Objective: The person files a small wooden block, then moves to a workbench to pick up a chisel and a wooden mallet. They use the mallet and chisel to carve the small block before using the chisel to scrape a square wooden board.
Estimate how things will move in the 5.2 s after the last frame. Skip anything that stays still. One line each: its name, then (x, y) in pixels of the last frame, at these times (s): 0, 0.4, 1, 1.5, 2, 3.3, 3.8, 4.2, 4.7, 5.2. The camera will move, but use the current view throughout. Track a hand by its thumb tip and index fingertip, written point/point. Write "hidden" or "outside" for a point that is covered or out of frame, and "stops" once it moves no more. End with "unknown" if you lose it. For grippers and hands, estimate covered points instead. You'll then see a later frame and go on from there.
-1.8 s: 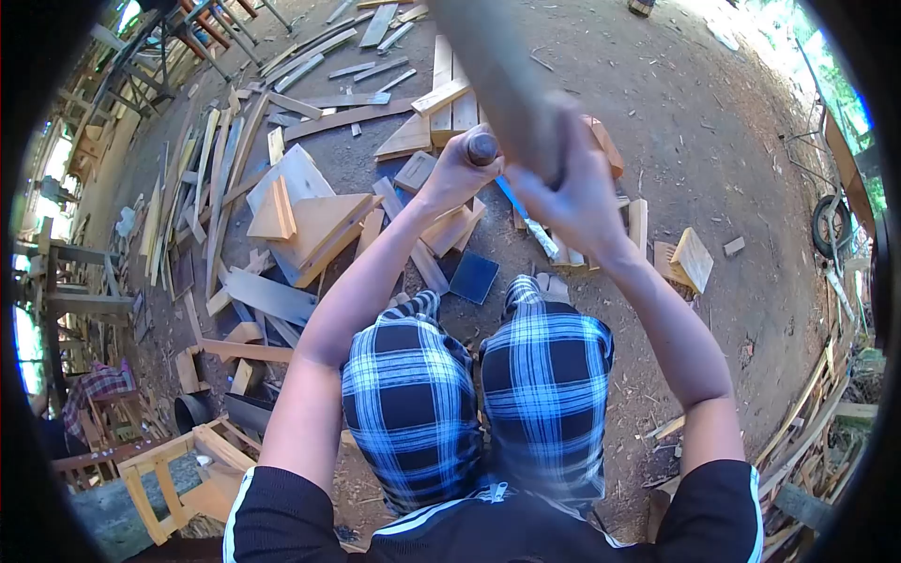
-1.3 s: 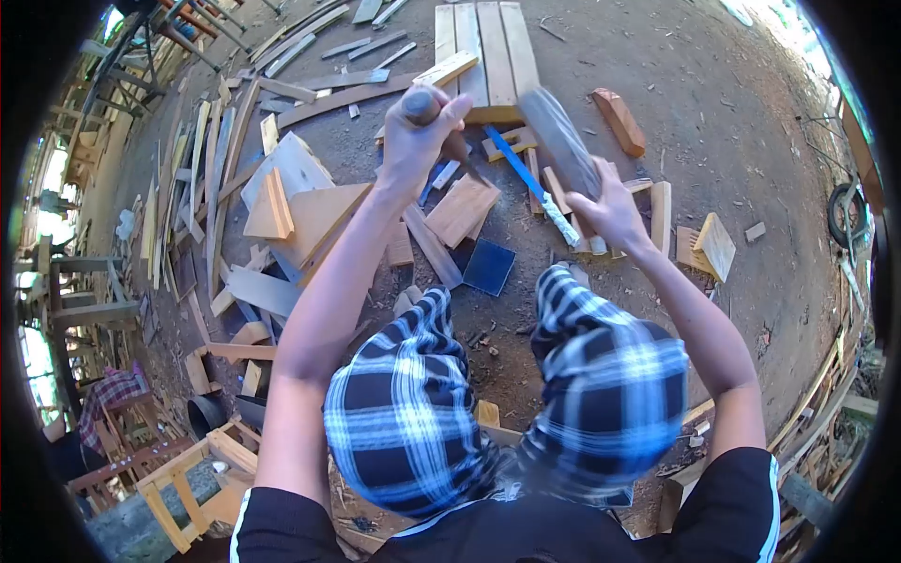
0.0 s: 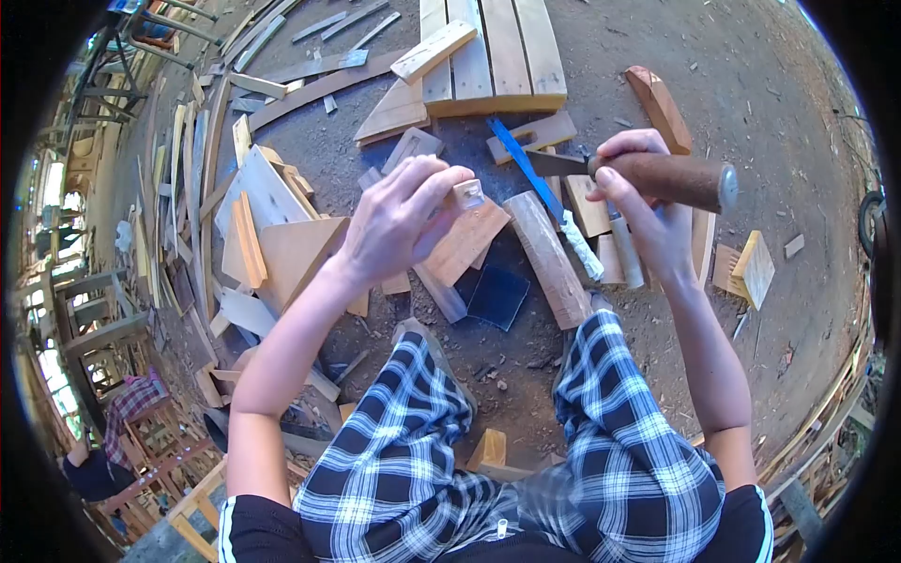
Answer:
wooden-handled chisel: (641, 175) (631, 188) (583, 197) (556, 179) (550, 166) (554, 168) (548, 172) (555, 165) (551, 170) (543, 173)
small narrow wooden block: (463, 196) (466, 216) (463, 225) stops
left hand: (453, 206)/(463, 171) (461, 239)/(459, 206) (463, 241)/(456, 219) stops
right hand: (601, 179)/(605, 160) (586, 193)/(592, 174) (540, 216)/(543, 188) (523, 214)/(520, 188) (515, 203)/(514, 178) (518, 209)/(516, 179) (511, 209)/(514, 185) (518, 201)/(523, 175) (512, 209)/(518, 183) (507, 209)/(517, 190)

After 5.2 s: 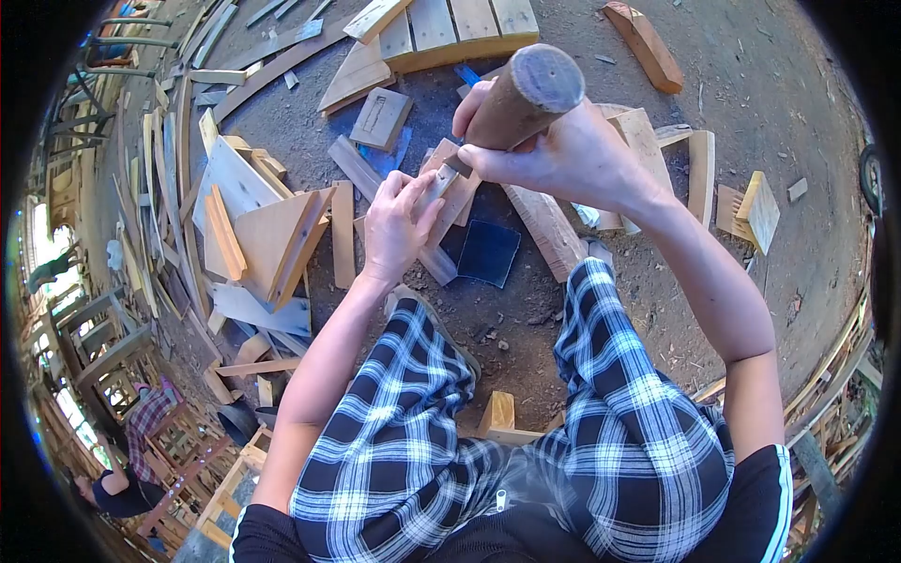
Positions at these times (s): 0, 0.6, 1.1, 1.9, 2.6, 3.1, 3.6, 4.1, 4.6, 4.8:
wooden-handled chisel: (510, 111) (426, 111) (424, 127) (444, 197) hidden (549, 160) (588, 147) (521, 134) (508, 130) (491, 112)
long wooden block mallet: (546, 225) (546, 225) (543, 196) (532, 208) stops
small narrow wooden block: (438, 186) (424, 223) (424, 223) (424, 223) (424, 223) (434, 194) stops
left hand: (438, 202)/(432, 174) (511, 121)/(497, 102) (492, 139)/(462, 139) (549, 252)/(507, 191) (316, 317)/(308, 258) (441, 216)/(414, 196) (437, 198)/(423, 168) (440, 205)/(434, 180) (440, 202)/(431, 180) (439, 195)/(424, 170)
right hand: (471, 157)/(483, 135) (471, 195)/(473, 112) (555, 246)/(568, 170) (544, 237)/(543, 132) outside/(429, 541) (467, 254)/(492, 178) (537, 166)/(540, 148) (478, 170)/(484, 150) (465, 176)/(471, 152) (458, 166)/(465, 138)

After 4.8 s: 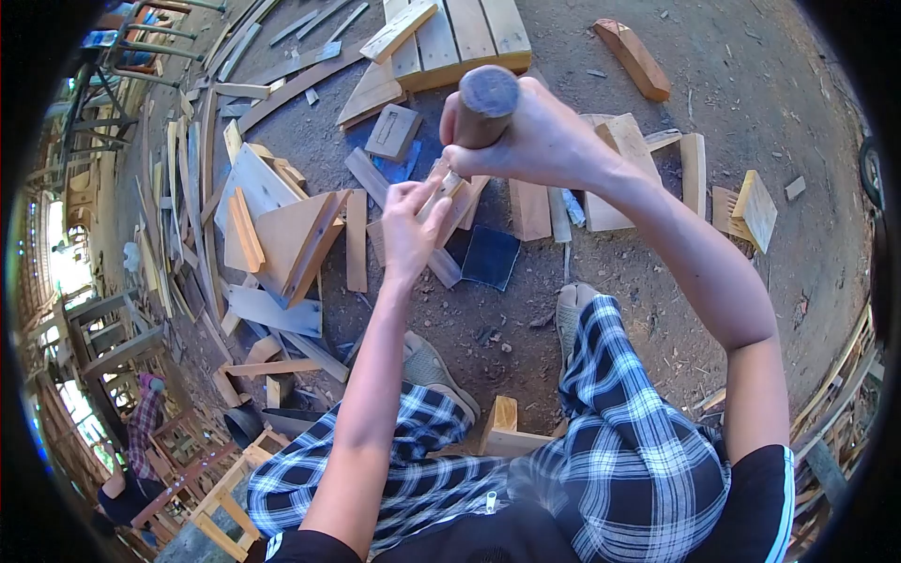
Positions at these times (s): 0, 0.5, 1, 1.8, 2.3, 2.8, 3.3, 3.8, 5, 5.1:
wooden-handled chisel: (481, 113) (461, 113) (429, 136) (386, 143) (581, 151) (593, 169) (612, 155) (603, 131) (513, 134) (509, 136)
long wooden block mallet: (529, 205) (529, 205) (526, 154) (493, 84) (556, 124) (589, 150) stops
small narrow wooden block: (442, 190) (453, 222) (453, 222) hidden hidden hidden (444, 201) (449, 189) stops
left hand: (444, 196)/(430, 174) (537, 99)/(514, 120) (507, 114)/(480, 139) (455, 113)/(440, 145) (558, 147)/(524, 49) (404, 186)/(410, 176) (435, 200)/(452, 181) (445, 205)/(440, 175) stops
right hand: (455, 157)/(461, 136) (495, 214)/(518, 152) (535, 213)/(550, 165) (551, 177)/(538, 67) (513, 192)/(521, 154) (528, 182)/(543, 172) (540, 186)/(550, 144) (525, 166)/(531, 128) (463, 172)/(473, 155) (460, 173)/(471, 154)

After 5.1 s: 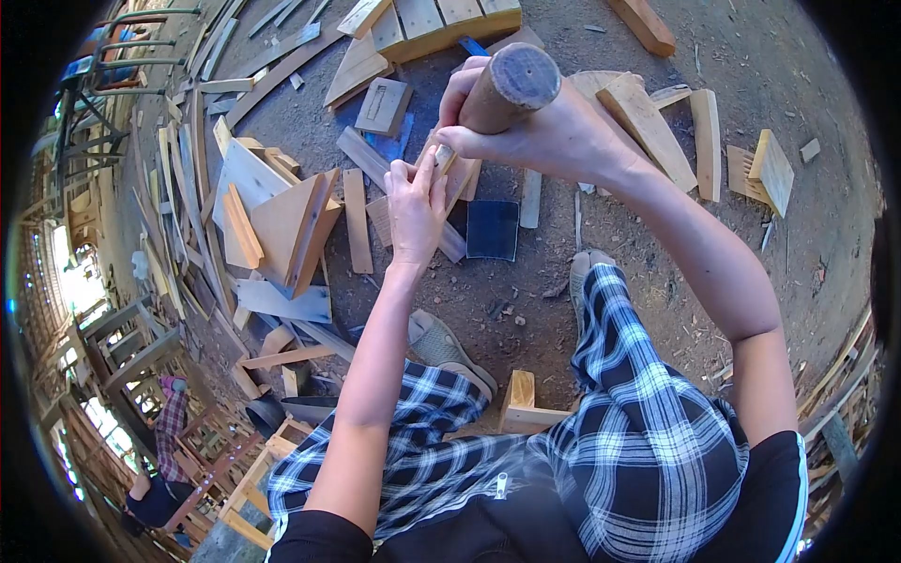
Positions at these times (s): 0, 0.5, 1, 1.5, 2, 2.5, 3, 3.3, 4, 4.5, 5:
wooden-handled chisel: (497, 99) (442, 89) (430, 65) (405, 76) (378, 116) (530, 158) (577, 131) (570, 137) (625, 193) (666, 223) (664, 239)
long wooden block mallet: (588, 106) (588, 106) (588, 106) outside (432, 49) (532, 169) (569, 226) stops
small narrow wooden block: (441, 159) (441, 169) (418, 207) (418, 207) (466, 191) (514, 177) (483, 166) (465, 160) (423, 149) (257, 223) (131, 406)
left hand: (440, 181)/(434, 148) (437, 169)/(409, 135) (508, 48)/(493, 66) (501, 58)/(473, 78) (458, 80)/(436, 90) (657, 280)/(647, 289) (405, 71)/(410, 67) (403, 54)/(407, 63) (438, 173)/(389, 128) (265, 279)/(235, 218) (160, 456)/(109, 429)
right hand: (445, 144)/(457, 122) (417, 136)/(431, 109) (514, 138)/(513, 81) (577, 73)/outside (547, 124)/outside (566, 141)/(542, 164) (574, 158)/(569, 150) (574, 180)/(567, 167) (627, 229)/(630, 206) (652, 248)/(666, 228) (749, 213)/(751, 212)

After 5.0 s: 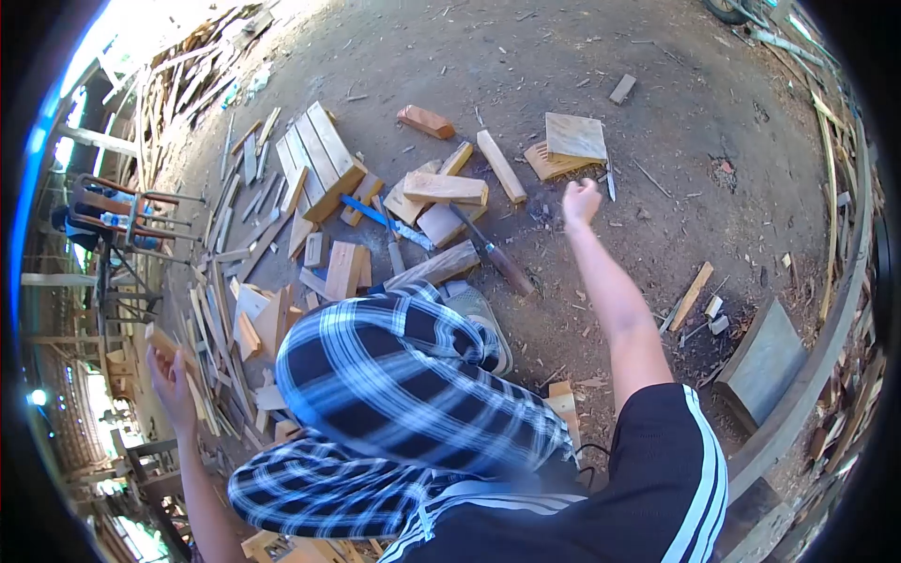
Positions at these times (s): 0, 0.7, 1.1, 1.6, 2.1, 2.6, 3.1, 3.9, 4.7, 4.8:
wooden-handled chisel: (494, 253) (494, 253) (494, 253) (494, 253) (485, 237) (401, 239) (341, 262) (335, 267) (333, 259) (325, 251)
small narrow wooden block: (169, 348) (194, 339) hidden hidden hidden hidden hidden hidden hidden hidden
square wooden board: (576, 137) (552, 116) (370, 195) (341, 264) (347, 270) (355, 271) (341, 274) (342, 273) hidden hidden
left hand: (174, 355)/(156, 340) (204, 347)/(186, 327) (278, 339)/(269, 325) (315, 319)/(304, 306) (326, 286)/(329, 287) (341, 297)/(336, 306) (340, 293)/(313, 297) (354, 285)/(315, 283) unknown
right hand: (571, 181)/(581, 179) (566, 119)/(577, 114) (373, 171)/(377, 167) (344, 240)/(335, 232) (495, 248)/(498, 233) (403, 247)/(406, 237) (353, 271)/(343, 251) (358, 271)/(336, 258) (357, 267)/(338, 253) (353, 261)/(330, 248)

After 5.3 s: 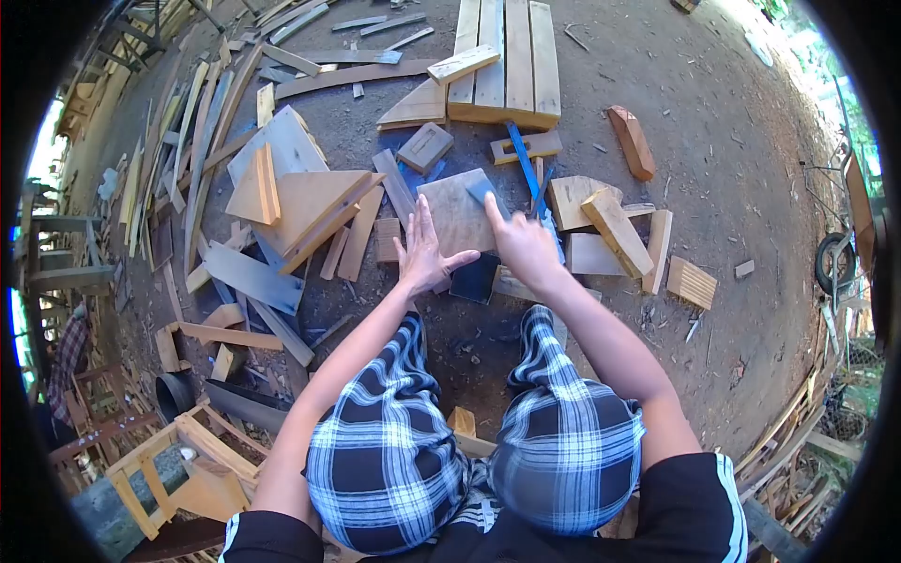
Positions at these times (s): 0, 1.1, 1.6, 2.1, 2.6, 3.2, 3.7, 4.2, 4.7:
wooden-handled chisel: (490, 201) (489, 201) (488, 193) (488, 211) (494, 235) (484, 237) (461, 203) (476, 227) (471, 222)
right hand: (512, 239)/(494, 195) (516, 241)/(500, 201) (513, 230)/(498, 188) (514, 243)/(494, 203) (520, 256)/(498, 217) (522, 269)/(490, 227) (490, 235)/(465, 196) (499, 254)/(476, 213) (496, 250)/(469, 209)

